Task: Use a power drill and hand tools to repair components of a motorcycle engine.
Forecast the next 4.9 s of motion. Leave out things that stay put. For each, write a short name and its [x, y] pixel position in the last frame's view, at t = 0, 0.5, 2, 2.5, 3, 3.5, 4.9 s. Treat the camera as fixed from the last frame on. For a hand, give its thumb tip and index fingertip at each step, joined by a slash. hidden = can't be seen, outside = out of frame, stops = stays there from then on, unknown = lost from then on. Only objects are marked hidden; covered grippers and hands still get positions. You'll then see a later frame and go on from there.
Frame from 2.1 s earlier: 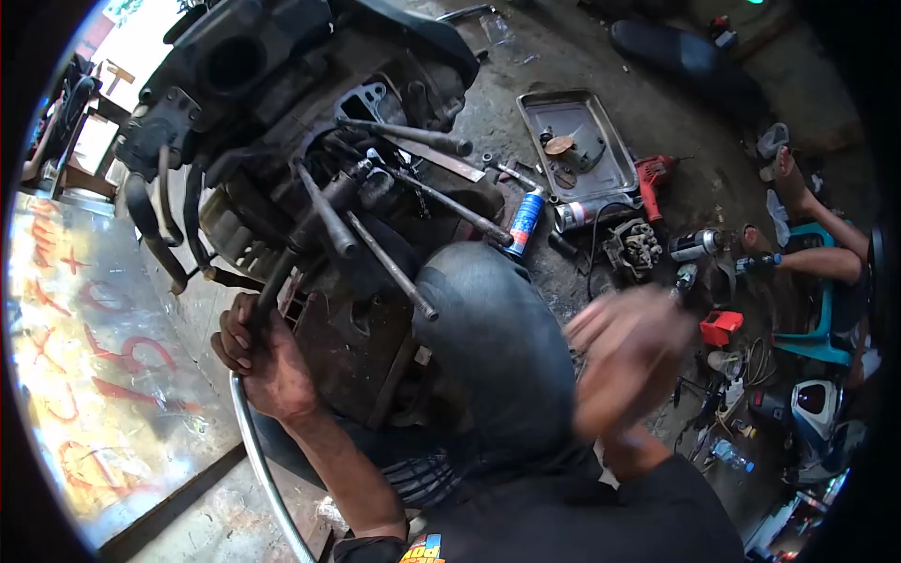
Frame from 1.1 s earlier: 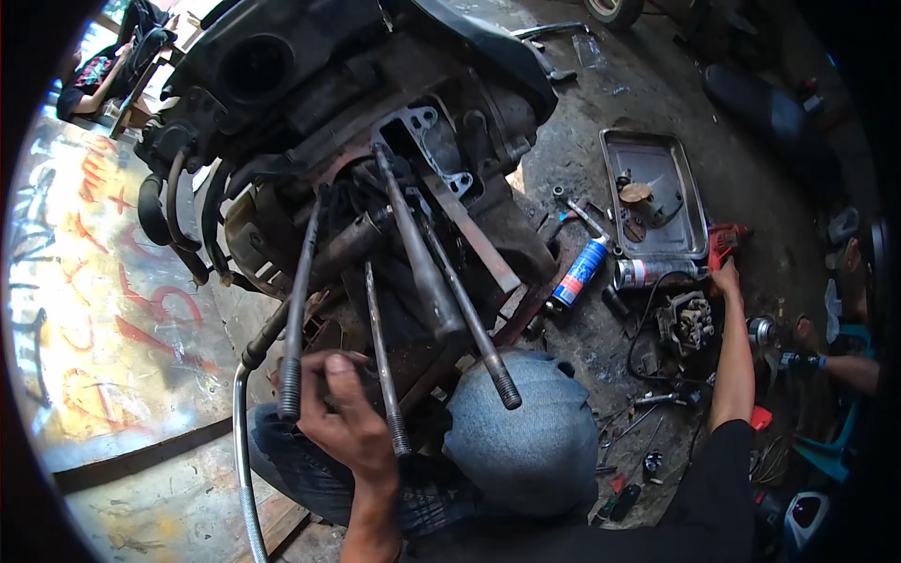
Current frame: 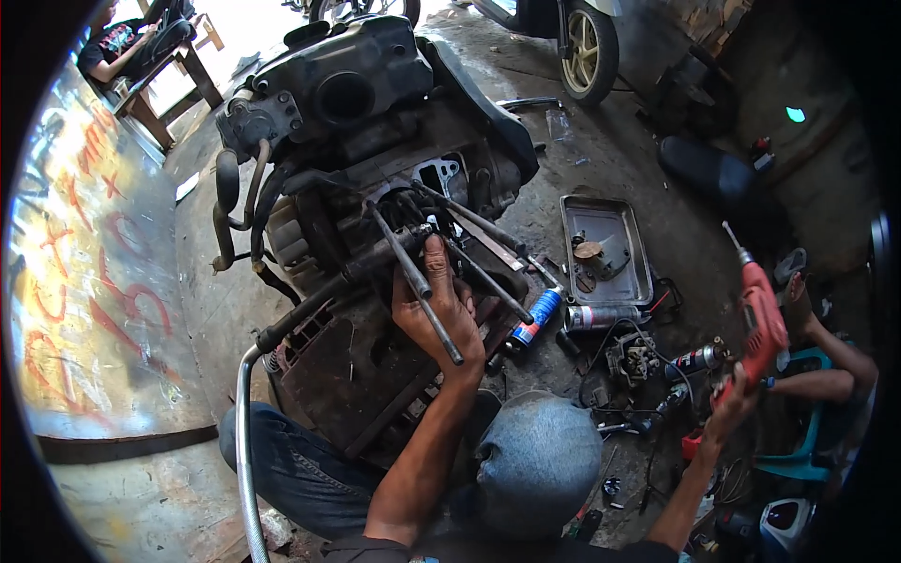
red electric drill: [762, 318] [723, 392] [580, 419] [542, 414] [503, 383] stops
left hand: [431, 241]/[436, 250] [614, 326]/[623, 345] [616, 370]/[608, 365] [557, 389]/[540, 379] [515, 340]/[505, 338] [512, 337]/[504, 310] [511, 332]/[506, 329]
right hand: [732, 369]/[734, 362] [646, 445]/[655, 441] [566, 485]/[584, 411] [525, 444]/[533, 382] [485, 409]/[501, 370] [481, 405]/[498, 357] [478, 407]/[500, 350]

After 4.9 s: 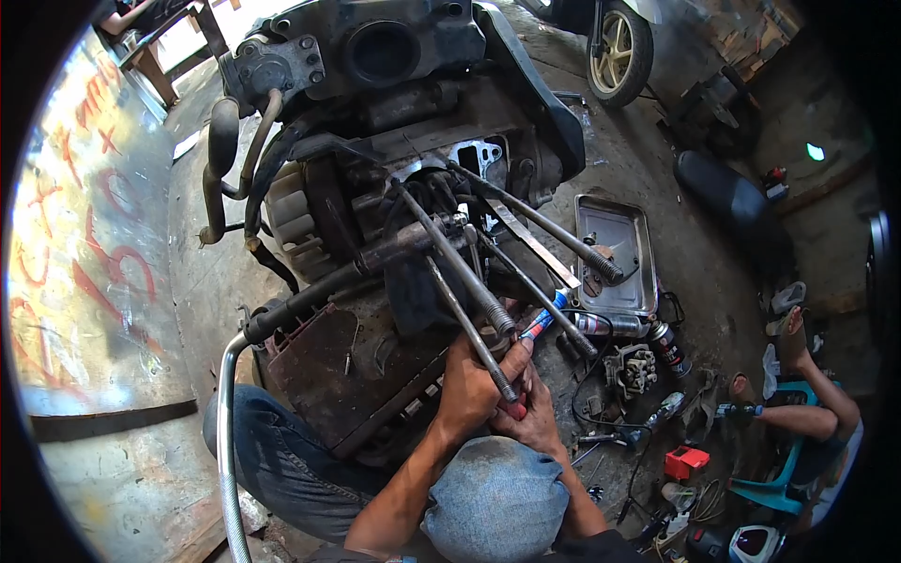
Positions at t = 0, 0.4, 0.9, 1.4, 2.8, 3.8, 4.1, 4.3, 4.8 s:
left hand: [529, 341]/[521, 336] [523, 343]/[518, 324] [524, 342]/[519, 322] [524, 342]/[518, 315] [520, 344]/[517, 319] [522, 342]/[520, 330] [519, 337]/[520, 328] [522, 347]/[523, 333] [532, 372]/[524, 339]
right hand: [480, 413]/[507, 354] [477, 417]/[500, 360] [478, 412]/[499, 360] [479, 407]/[503, 363] [479, 404]/[505, 346] [474, 397]/[501, 351] [474, 394]/[498, 356] [478, 402]/[503, 355] [491, 414]/[506, 376]

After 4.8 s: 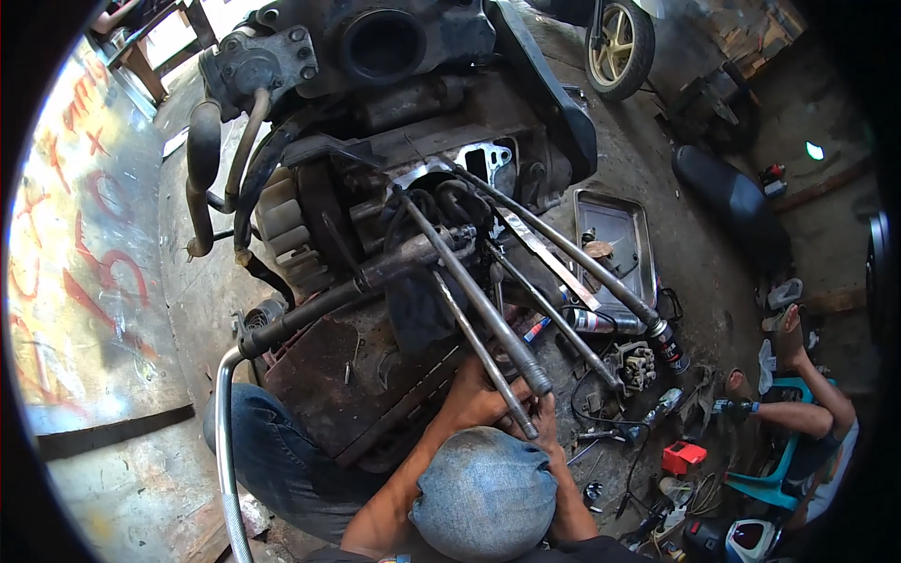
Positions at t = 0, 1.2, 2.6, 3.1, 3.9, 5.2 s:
left hand: [537, 378]/[528, 343] [533, 360]/[520, 314] [535, 359]/[522, 352] stops
right hand: [495, 418]/[509, 379] [491, 411]/[513, 391] [488, 414]/[507, 360] stops

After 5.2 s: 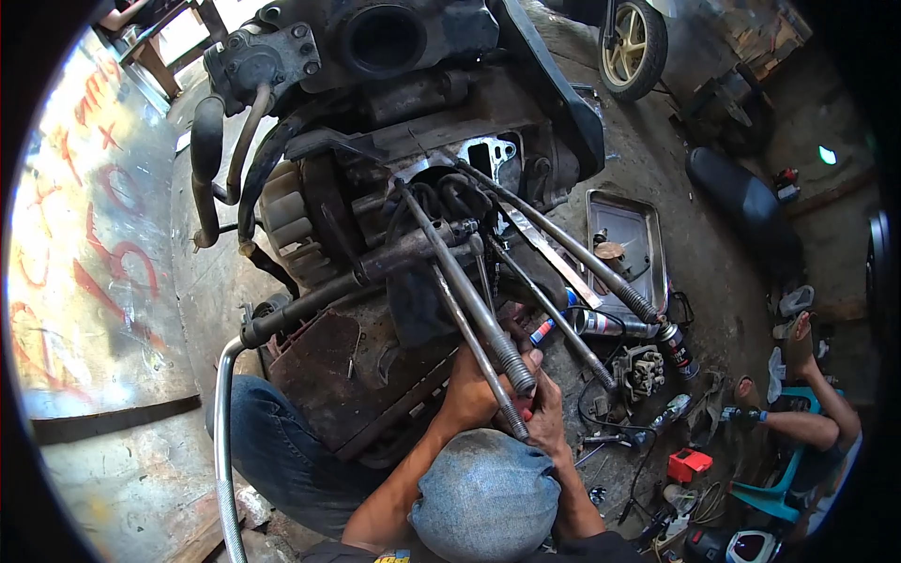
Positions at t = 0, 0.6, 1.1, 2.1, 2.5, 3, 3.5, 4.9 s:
left hand: [538, 356]/[527, 353] [538, 355]/[526, 349] [530, 359]/[520, 322] [530, 353]/[522, 320] [532, 354]/[518, 320] [533, 356]/[523, 335] stops
right hand: [488, 415]/[513, 355] [489, 413]/[512, 356] [484, 405]/[514, 346] [485, 401]/[511, 348] [486, 398]/[509, 349] [490, 390]/[508, 355] [481, 402]/[511, 347] [483, 399]/[511, 353]

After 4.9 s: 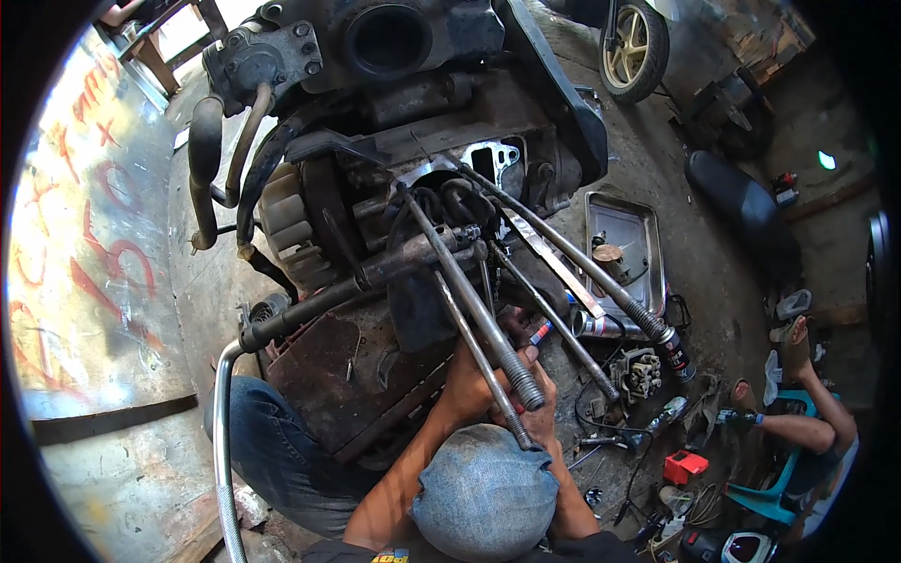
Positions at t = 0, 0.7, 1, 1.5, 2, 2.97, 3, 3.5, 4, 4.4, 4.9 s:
red electric drill: [515, 400] [515, 399] [514, 398] [513, 400] [528, 412] [563, 440] [565, 442] [601, 432] [709, 413] [732, 396] [750, 348]
left hand: [533, 355]/[523, 345] [532, 351]/[524, 330] [530, 350]/[527, 335] [526, 351]/[522, 334] [547, 379]/[538, 371] [592, 393]/[584, 383] [598, 399]/[589, 387] [626, 423]/[622, 366] [468, 306]/[481, 252] [451, 311]/[478, 254] [420, 314]/[464, 260]
right hand: [481, 402]/[509, 356] [479, 403]/[515, 348] [478, 401]/[518, 339] [477, 407]/[519, 339] [507, 434]/[536, 368] [545, 456]/[584, 427] [543, 463]/[586, 425] [566, 471]/[584, 403] [727, 421]/[723, 384] [750, 393]/[750, 368] [747, 339]/[767, 324]

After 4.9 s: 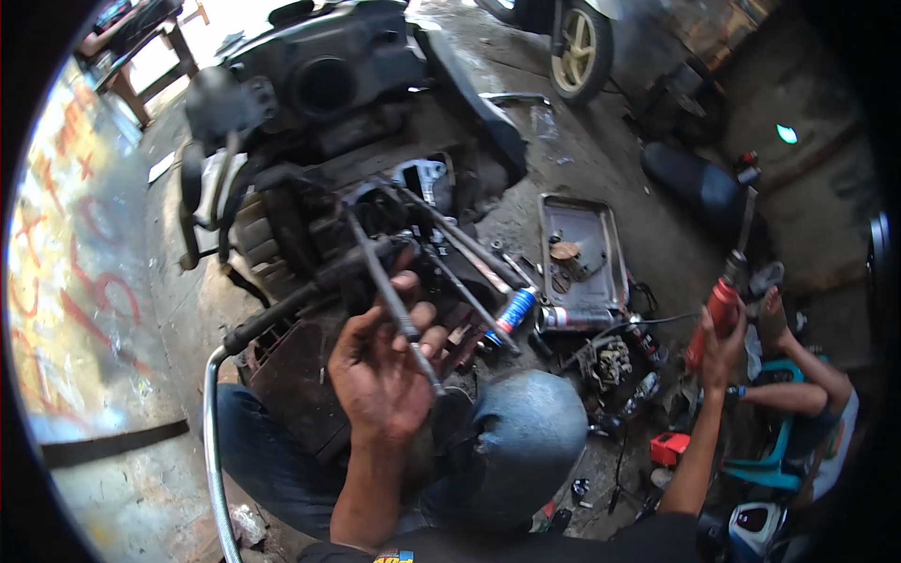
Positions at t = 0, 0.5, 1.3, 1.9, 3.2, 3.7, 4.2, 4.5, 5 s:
red electric drill: [715, 320] [672, 283] [665, 290] [657, 301] [650, 290] [650, 290] [642, 307] stops
left hand: [368, 310]/[404, 262] [367, 305]/[407, 267] [376, 293]/[416, 273] [364, 298]/[405, 280] [379, 307]/[417, 285] [457, 318]/[418, 258] [460, 310]/[420, 263] [469, 315]/[416, 251] [435, 339]/[420, 284]
right hand: [709, 311]/[731, 294] [659, 275]/[686, 272] [652, 288]/[681, 283] [646, 301]/[673, 288] [644, 293]/[664, 287] [645, 295]/[668, 285] [648, 281]/[658, 274] [568, 306]/[560, 286] [549, 336]/[538, 325]

